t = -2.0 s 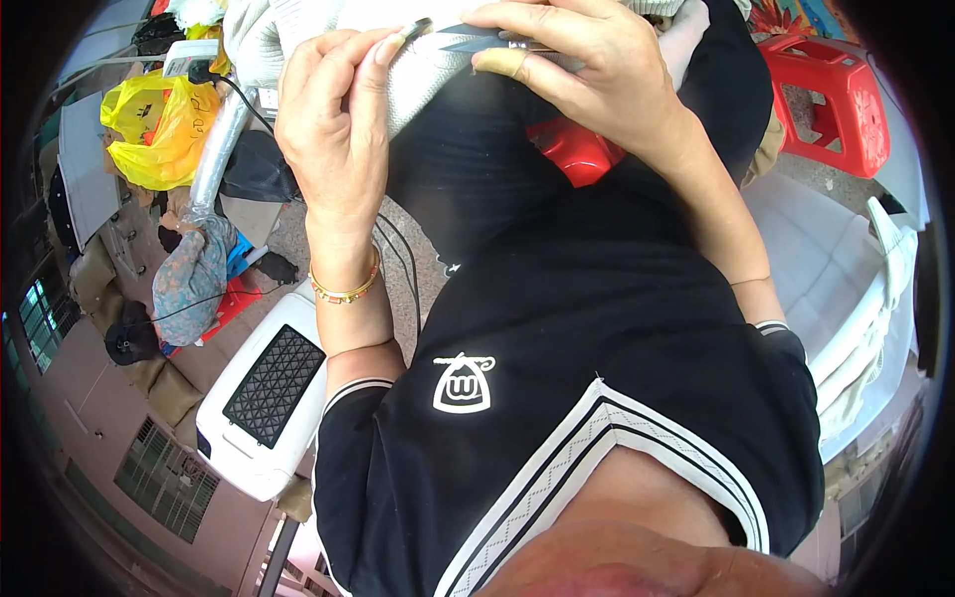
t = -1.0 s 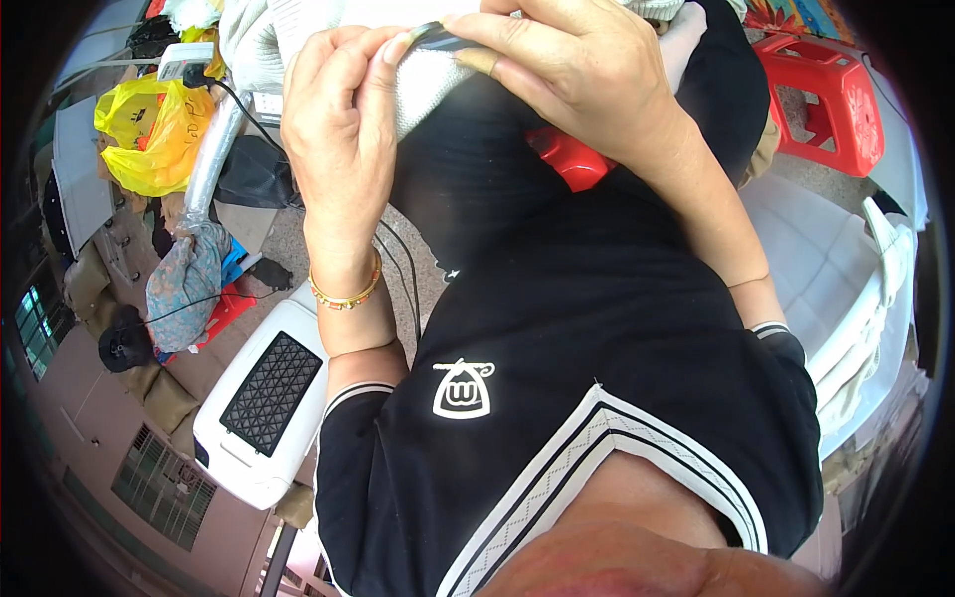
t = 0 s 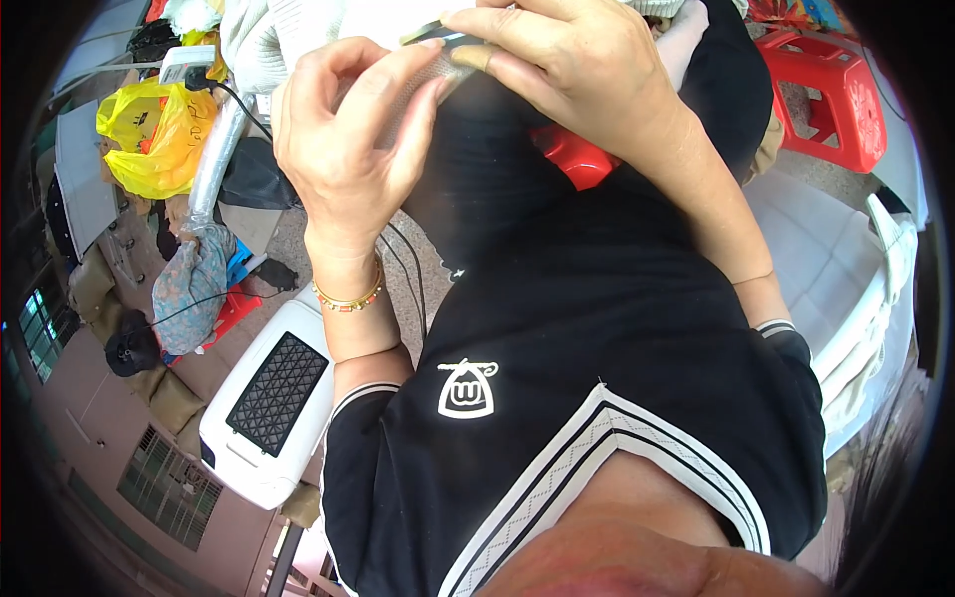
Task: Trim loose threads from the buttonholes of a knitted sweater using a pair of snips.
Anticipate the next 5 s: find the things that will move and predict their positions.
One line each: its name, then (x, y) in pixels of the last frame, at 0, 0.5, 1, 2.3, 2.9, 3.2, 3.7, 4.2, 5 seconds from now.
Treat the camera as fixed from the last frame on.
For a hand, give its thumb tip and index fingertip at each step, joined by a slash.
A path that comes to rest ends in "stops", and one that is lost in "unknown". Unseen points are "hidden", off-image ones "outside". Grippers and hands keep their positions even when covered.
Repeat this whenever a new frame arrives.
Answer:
white knitted sweater: (380, 27) (380, 19) (372, 21) (368, 37) (374, 80) (396, 83) (396, 49) (367, 41) (366, 20)
metal thread snips: (470, 42) (464, 42) (464, 42) (466, 39) (486, 41) (526, 34) outside (487, 75) (477, 27)
left hand: (434, 84)/(426, 51) (425, 72)/(417, 59) (419, 70)/(405, 45) (443, 96)/(434, 79) (352, 134)/(320, 96) (323, 156)/(317, 125) (386, 101)/(368, 66) (383, 82)/(376, 63) (387, 57)/(385, 52)
right hand: (468, 39)/(463, 8) (472, 39)/(467, 8) (471, 41)/(463, 9) (463, 41)/(444, 11) (473, 72)/outside (528, 53)/(495, 8) outside (458, 68)/(425, 27) (456, 45)/(435, 1)

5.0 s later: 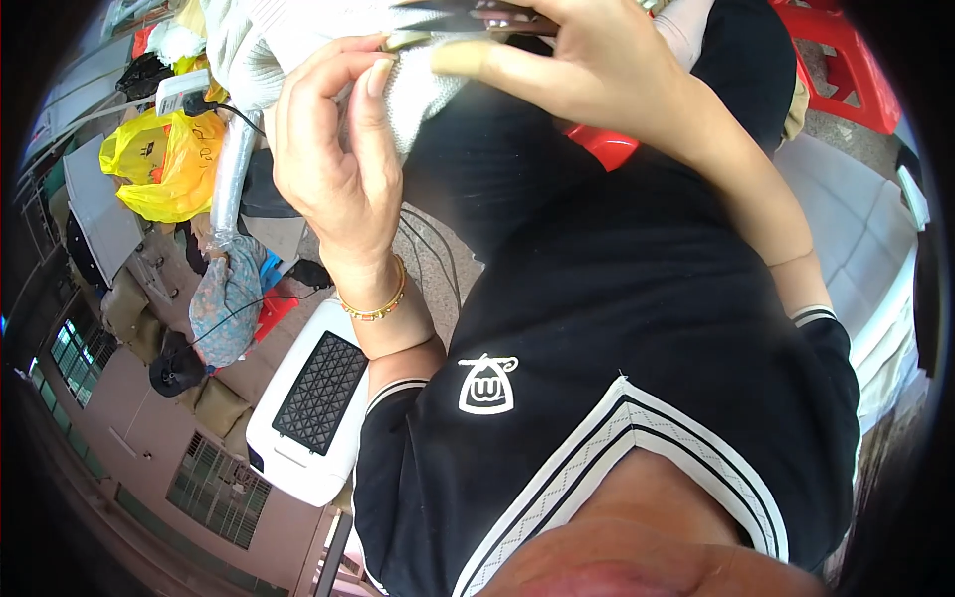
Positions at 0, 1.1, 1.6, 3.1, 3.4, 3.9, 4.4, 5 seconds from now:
white knitted sweater: (351, 30) (341, 30) (377, 90) (326, 74) (324, 90) (364, 54) (388, 48) (359, 56)
metal thread snips: (477, 21) (446, 54) (529, 22) (348, 129) (338, 120) (433, 84) (454, 44) (418, 37)
left hand: (384, 65)/(380, 60) (377, 76)/(364, 69) (298, 169)/(305, 139) (322, 143)/(325, 120) (304, 152)/(308, 128) (376, 138)/(346, 118) (391, 111)/(356, 98) (361, 104)/(341, 101)
right hand: (458, 43)/outside (463, 66)/(462, 30) (484, 52)/outside (379, 130)/(326, 116) (376, 122)/(307, 120) (439, 90)/(352, 80) (424, 82)/(371, 63) (384, 78)/(356, 65)

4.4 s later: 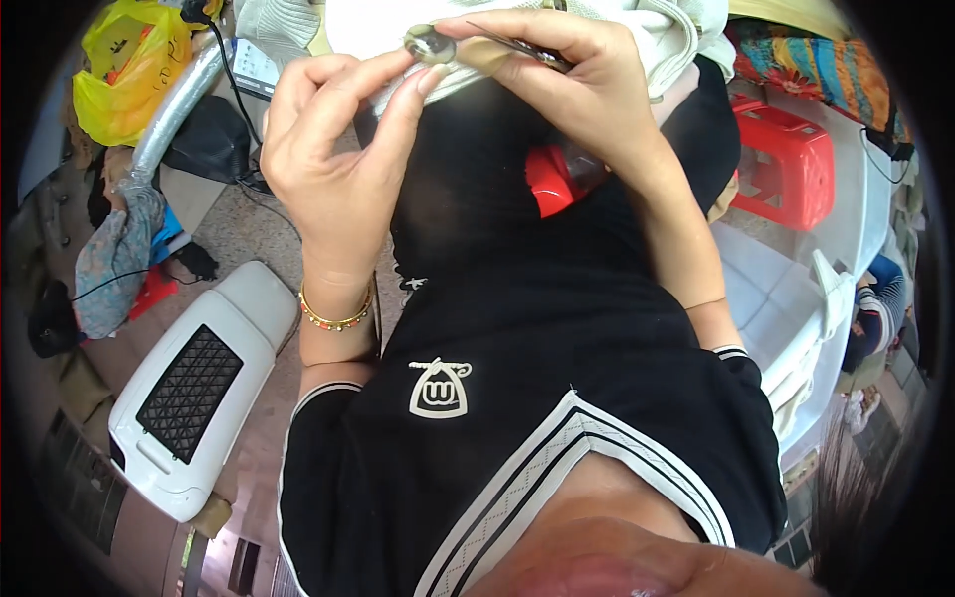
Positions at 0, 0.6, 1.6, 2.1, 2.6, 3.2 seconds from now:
white knitted sweater: (463, 22) (435, 14) (423, 7) outside outside (453, 59)
metal thread snips: (522, 48) (494, 27) (462, 52) (480, 57) (699, 74) (740, 114)
left hand: (421, 80)/(406, 49) (402, 59)/(397, 43) (388, 56)/(373, 46) (400, 67)/(378, 46) (219, 122)/(218, 97) (179, 163)/(167, 178)
right hand: (472, 67)/(444, 26) (448, 44)/(424, 21) (465, 76)/(475, 26) (484, 78)/(480, 36) (657, 61)/(688, 21) (744, 91)/(735, 83)

